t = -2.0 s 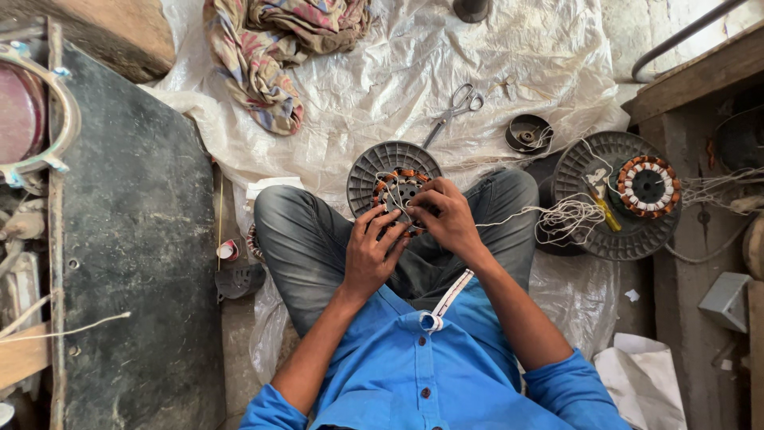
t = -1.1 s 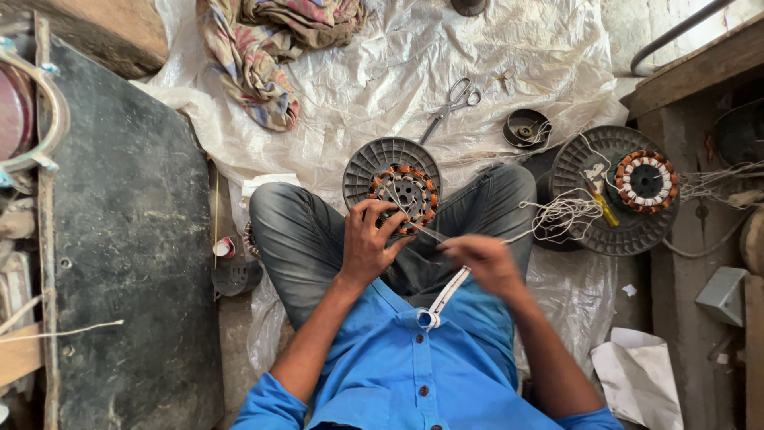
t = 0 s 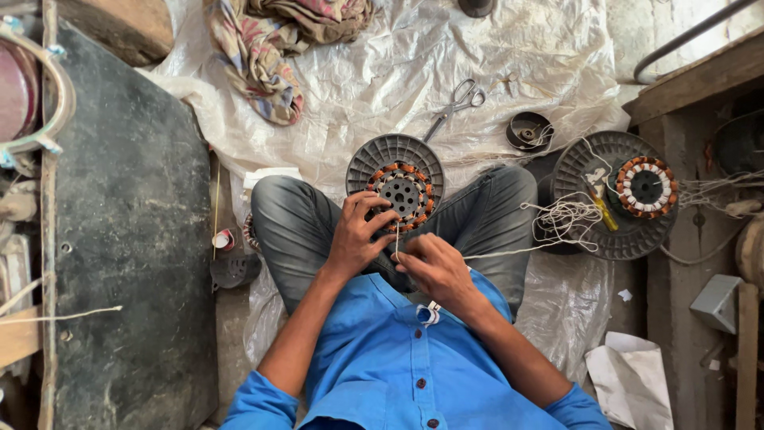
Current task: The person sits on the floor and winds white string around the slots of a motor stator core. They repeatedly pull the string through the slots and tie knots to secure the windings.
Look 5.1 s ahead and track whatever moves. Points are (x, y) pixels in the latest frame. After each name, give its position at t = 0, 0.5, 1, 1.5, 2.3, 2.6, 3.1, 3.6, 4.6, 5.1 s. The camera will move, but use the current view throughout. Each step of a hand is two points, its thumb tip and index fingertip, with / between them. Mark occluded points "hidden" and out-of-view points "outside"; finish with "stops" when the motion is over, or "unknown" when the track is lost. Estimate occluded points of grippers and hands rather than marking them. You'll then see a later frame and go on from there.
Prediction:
white string: (495, 253) (495, 253) (493, 253) (467, 258) (400, 267) (397, 234) (382, 230) (385, 267) (357, 220) (390, 220)
left hand: (394, 239)/(394, 216) (394, 224)/(393, 216) (397, 224)/(397, 214) (405, 274)/(410, 263) (379, 274)/(383, 266) (308, 243)/(302, 233) (271, 232)/(284, 240) (380, 280)/(381, 262) (267, 206)/(244, 190) (344, 224)/(352, 223)
right hand: (397, 270)/(398, 257) (398, 271)/(398, 263) (401, 271)/(396, 263) (411, 282)/(415, 276) (418, 270)/(419, 260) (464, 229)/(468, 223) (456, 237)/(459, 229) (398, 270)/(399, 259) (433, 235)/(436, 228) (440, 227)/(443, 220)

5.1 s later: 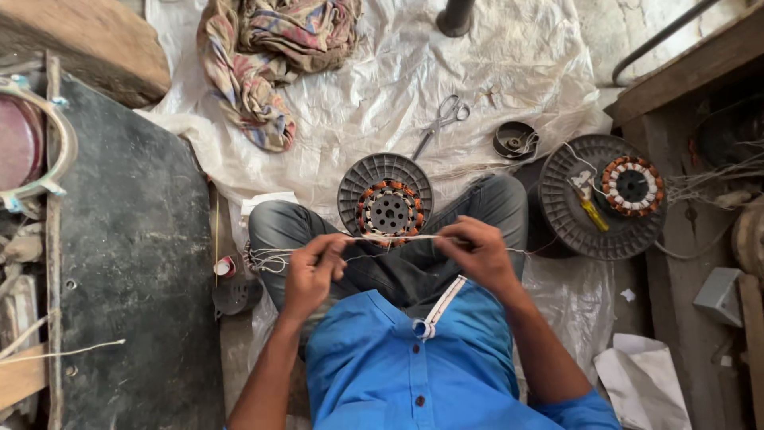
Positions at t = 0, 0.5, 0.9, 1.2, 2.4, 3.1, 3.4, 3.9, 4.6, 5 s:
white string: (388, 239) (391, 226) (382, 253) (386, 257) (390, 253) (380, 267) (380, 266) (380, 266) (391, 268) (391, 266)
left hand: (343, 247)/(351, 245) (332, 241)/(336, 236) (372, 254)/(378, 245) (377, 263)/(384, 257) (387, 278)/(390, 271) (356, 263)/(365, 262) (367, 260)/(374, 257) (360, 250)/(358, 235) (382, 275)/(379, 265) (381, 270)/(376, 268)
right hand: (438, 242)/(441, 236) (511, 210)/(519, 205) (399, 260)/(396, 241) (396, 262)/(395, 251) (397, 260)/(398, 259) (404, 264)/(398, 252) (392, 272)/(387, 258) (391, 275)/(391, 266) (401, 274)/(402, 262) (402, 274)/(404, 261)

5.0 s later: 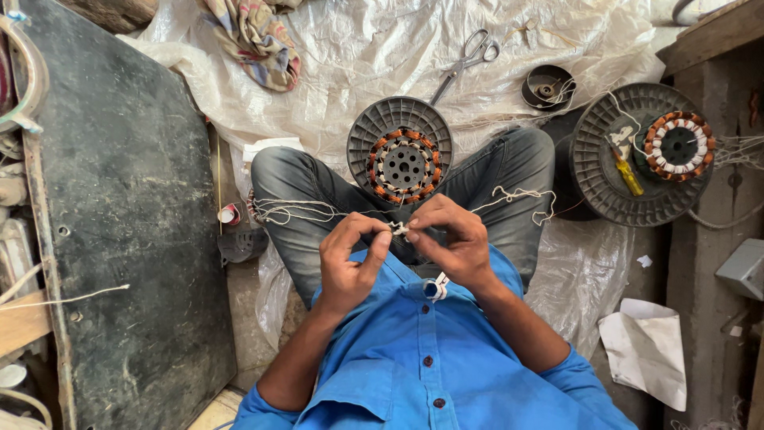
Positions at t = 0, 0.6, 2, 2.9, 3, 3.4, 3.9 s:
white string: (399, 229) (399, 235) (397, 227) (426, 231) (434, 241) (433, 198) (385, 194)
left hand: (387, 234)/(383, 231) (394, 244)/(391, 238) (374, 242)/(377, 245) (414, 256)/(413, 214) (428, 272)/(434, 237) (339, 214)/(345, 210) (228, 171)/(199, 160)
right hand: (410, 239)/(413, 225) (405, 244)/(407, 232) (427, 230)/(424, 211) (447, 237)/(439, 240) (459, 227)/(450, 228) (577, 182)/(567, 181) (520, 217)/(523, 209)

